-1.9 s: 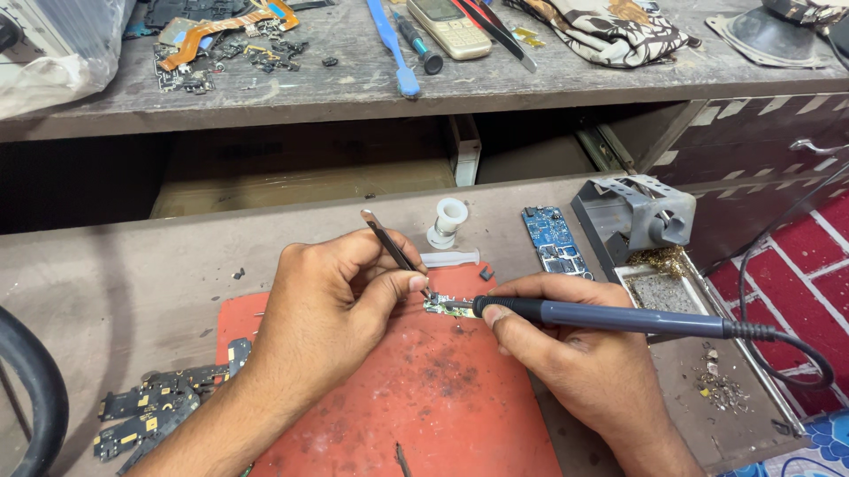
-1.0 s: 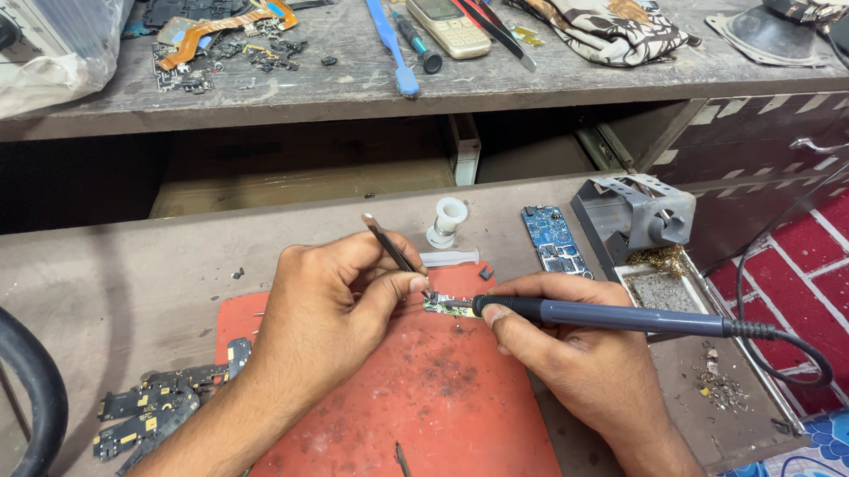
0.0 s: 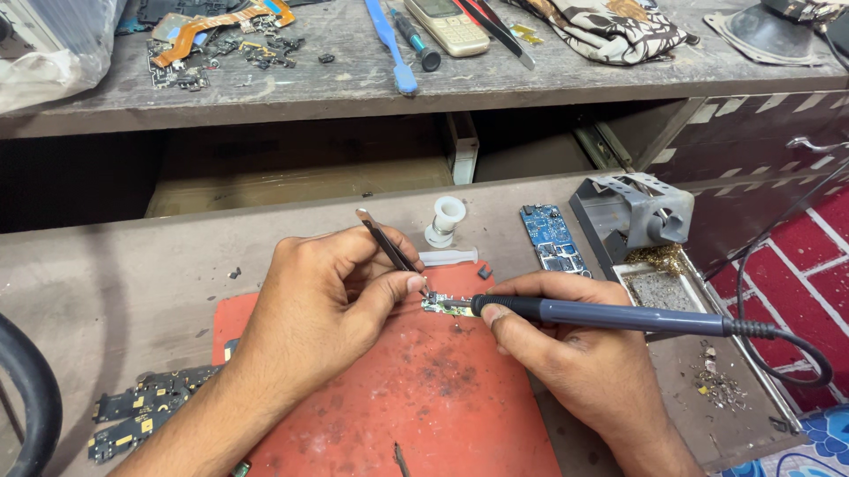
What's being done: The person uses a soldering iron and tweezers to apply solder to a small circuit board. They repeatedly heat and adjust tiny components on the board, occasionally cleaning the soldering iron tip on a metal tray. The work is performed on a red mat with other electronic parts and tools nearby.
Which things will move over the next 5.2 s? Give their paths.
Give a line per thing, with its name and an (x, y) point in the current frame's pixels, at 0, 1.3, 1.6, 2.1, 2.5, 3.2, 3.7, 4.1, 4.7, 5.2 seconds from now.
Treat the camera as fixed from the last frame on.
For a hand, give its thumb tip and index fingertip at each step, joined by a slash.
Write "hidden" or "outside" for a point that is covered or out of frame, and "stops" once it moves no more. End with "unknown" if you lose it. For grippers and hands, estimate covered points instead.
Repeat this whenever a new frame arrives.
black tweezers: (391, 250) (396, 254) (397, 255) (396, 255) (395, 254) (403, 265) (397, 259) stops

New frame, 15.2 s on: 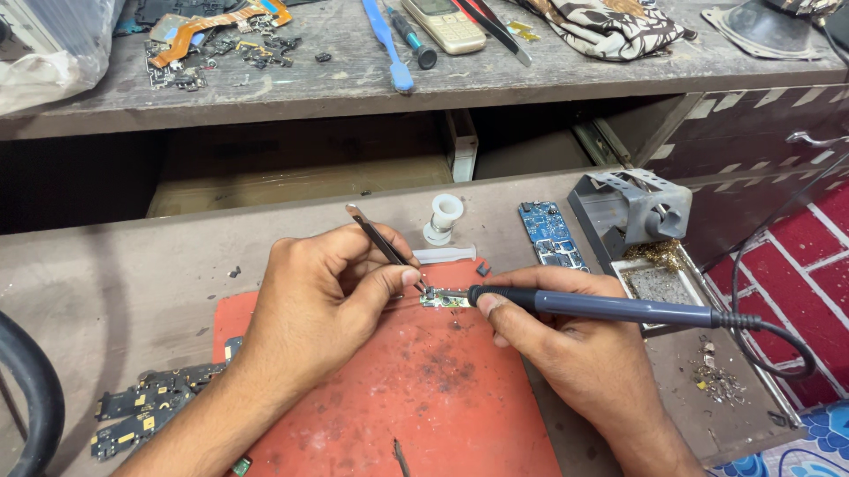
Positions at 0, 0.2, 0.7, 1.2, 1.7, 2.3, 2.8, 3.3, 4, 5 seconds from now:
blue-gray soldering iron: (596, 306) (598, 306) (611, 306) (610, 306) (612, 304) (634, 305) (635, 306) (637, 307) (656, 302) (669, 303)
black tweezers: (386, 246) (387, 246) (384, 244) (384, 240) (380, 232) (400, 242) (404, 242) (396, 241) (430, 230) (452, 233)
small green circuit board: (447, 298) (447, 298) (449, 297) (450, 296) (449, 289) (452, 289) (453, 288) (454, 287) (442, 310) (438, 313)
left hand: (403, 270)/(407, 266) (403, 268)/(406, 264) (405, 269)/(404, 261) (404, 265)/(402, 260) (401, 251)/(399, 242) (420, 268)/(423, 251) (421, 266)/(420, 262) (414, 262)/(419, 254) (428, 266)/(434, 251) (463, 260)/(428, 267)
right hand: (488, 304)/(488, 287) (490, 303)/(488, 287) (499, 299)/(492, 287) (500, 301)/(493, 289) (503, 298)/(496, 287) (532, 278)/(521, 263) (533, 278)/(523, 265) (534, 280)/(522, 266) (567, 262)/(552, 252) (582, 258)/(564, 247)

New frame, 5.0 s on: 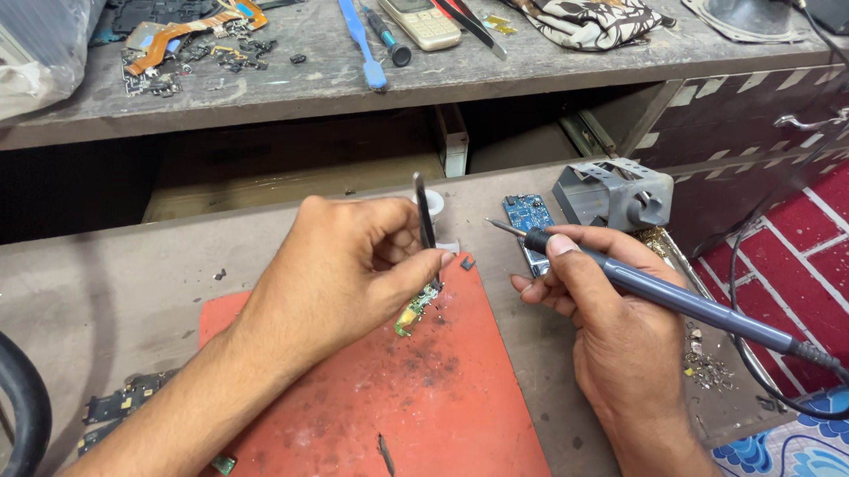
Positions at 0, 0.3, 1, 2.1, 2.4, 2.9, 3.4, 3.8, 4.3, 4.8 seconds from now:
blue-gray soldering iron: (647, 286) (647, 285) (646, 286) (635, 289) (633, 292) (596, 308) (585, 303) stops
black tweezers: (427, 227) (426, 230) (447, 248) (423, 245) (421, 243) (406, 235) stops
small green circuit board: (418, 307) (415, 308) hidden (419, 301) (418, 298) (413, 289) stops
left hand: (440, 253)/(405, 261) (436, 263)/(405, 267) (444, 285)/(419, 274) (433, 284)/(404, 277) (428, 275)/(419, 261) (418, 266)/(408, 259) (415, 266)/(405, 262) (413, 266)/(400, 265) (414, 264)/(398, 269) (413, 265)/(402, 263)
right hand: (560, 245)/(543, 236) (559, 247)/(542, 237) (559, 246)/(542, 237) (550, 253)/(534, 242) (539, 262)/(526, 248) (487, 304)/(481, 290) (481, 297)/(475, 290) (482, 297)/(476, 290) (484, 288)/(477, 292) (482, 290)/(476, 290)

